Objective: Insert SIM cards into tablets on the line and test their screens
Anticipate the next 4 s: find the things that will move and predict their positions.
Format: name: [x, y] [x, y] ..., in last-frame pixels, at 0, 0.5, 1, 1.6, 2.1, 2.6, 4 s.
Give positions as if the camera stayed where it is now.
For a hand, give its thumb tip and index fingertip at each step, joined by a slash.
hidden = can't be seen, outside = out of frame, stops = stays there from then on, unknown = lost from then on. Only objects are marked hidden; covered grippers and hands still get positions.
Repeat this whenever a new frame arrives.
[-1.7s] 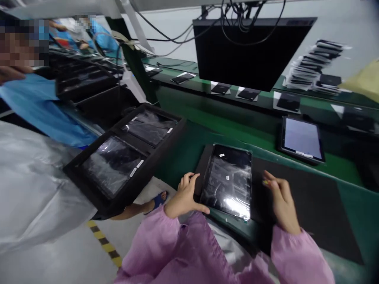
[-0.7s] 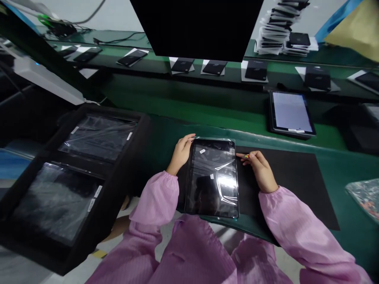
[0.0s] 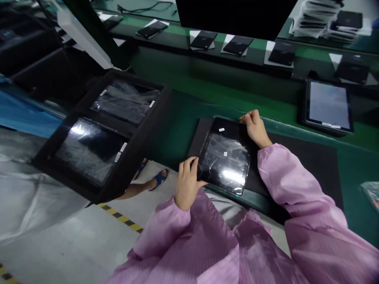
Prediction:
film-covered black tablet: [226, 155] [236, 141] [245, 170] [255, 144] [273, 144] [287, 154] [277, 151]
orange SIM card strip: [242, 118] [278, 138] [287, 141] [305, 149] hidden hidden [338, 118]
left hand: [205, 181]/[198, 160] [204, 136]/[208, 136] [220, 120]/[230, 118] [264, 106]/[273, 105] [305, 110]/[347, 79] [279, 115]/[320, 123] [287, 108]/[278, 112]
right hand: [244, 113]/[247, 118] [282, 133]/[281, 140] unknown

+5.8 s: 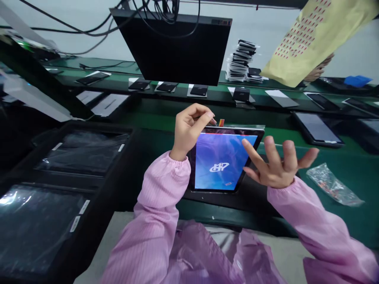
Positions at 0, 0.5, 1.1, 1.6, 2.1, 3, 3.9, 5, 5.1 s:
film-covered black tablet: [223, 159] [223, 159] [220, 159] [220, 159] [222, 157] [222, 157] [220, 158] [221, 183] [221, 183]
orange SIM card strip: [221, 122] [222, 122] [223, 123] [222, 123] [221, 121] [221, 121] [220, 121] [212, 141] [212, 141]
right hand: [240, 165]/[243, 142] [231, 187]/[225, 164] [221, 170]/[218, 145] [227, 170]/[223, 146] [244, 183]/[237, 159] [258, 144]/[277, 119] [213, 134]/[264, 98] [306, 176]/[305, 170] [299, 175]/[299, 169]

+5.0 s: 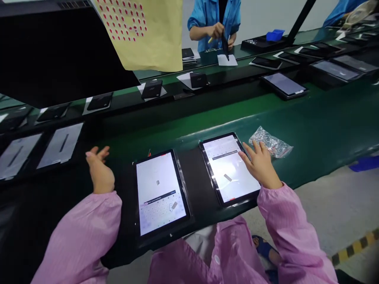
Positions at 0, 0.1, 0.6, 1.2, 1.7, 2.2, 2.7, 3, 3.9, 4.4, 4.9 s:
film-covered black tablet: [231, 168] [231, 168] [232, 165] [241, 147] [243, 159] [243, 164] [240, 156] [242, 159] [252, 148] [254, 151] [250, 160]
right hand: [241, 153]/[244, 144] [238, 153]/[240, 145] [250, 176]/[255, 147] [252, 186]/[270, 145] [259, 175]/[291, 135] [269, 133]/[310, 89] [248, 160]/[288, 109] [249, 149]/[321, 93] [220, 134]/[306, 96] [248, 155]/[247, 152] [294, 117]/[291, 121]

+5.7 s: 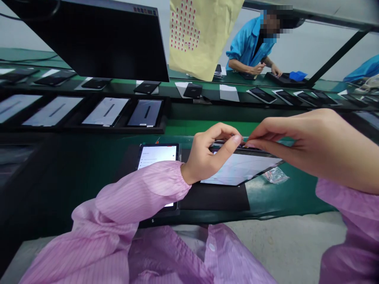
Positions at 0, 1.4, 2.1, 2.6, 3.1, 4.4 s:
film-covered black tablet: [158, 170] [158, 170] [161, 182] [155, 176] stops
film-covered black tablet: [237, 166] [208, 178] stops
orange SIM card strip: [243, 144] hidden hidden hidden [204, 142] [204, 142]
left hand: [242, 137]/[241, 142] [186, 144]/[182, 134] [147, 219]/[127, 188] [144, 219]/[119, 186] [194, 216]/[186, 175] [181, 188]/[174, 161]
right hand: [250, 144]/[255, 146] [197, 128]/[202, 137] [153, 143]/[161, 143] [162, 135]/[166, 134] [240, 153]/[242, 151] [214, 132]/[218, 134]

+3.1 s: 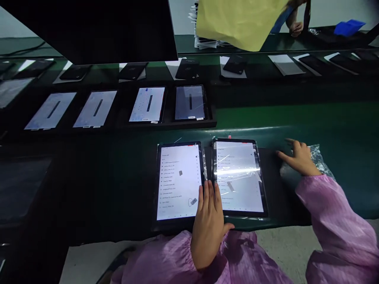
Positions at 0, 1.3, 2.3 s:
orange SIM card strip: [230, 137] [230, 137] [294, 157]
black foam tray with two tablets: [170, 106] [170, 106] [179, 101]
left hand: [228, 223]/[219, 184] [212, 195]/[198, 163] [154, 106]/[159, 109]
right hand: [275, 149]/[278, 146] [242, 123]/[247, 126] [293, 149]/[298, 155]

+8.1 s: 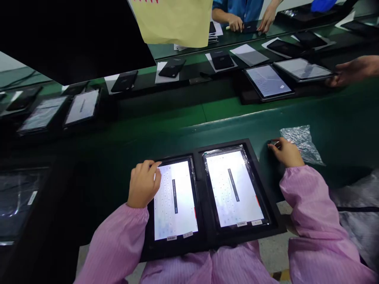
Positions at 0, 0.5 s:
right hand: [272, 147]/[272, 145] [276, 143]/[281, 146]

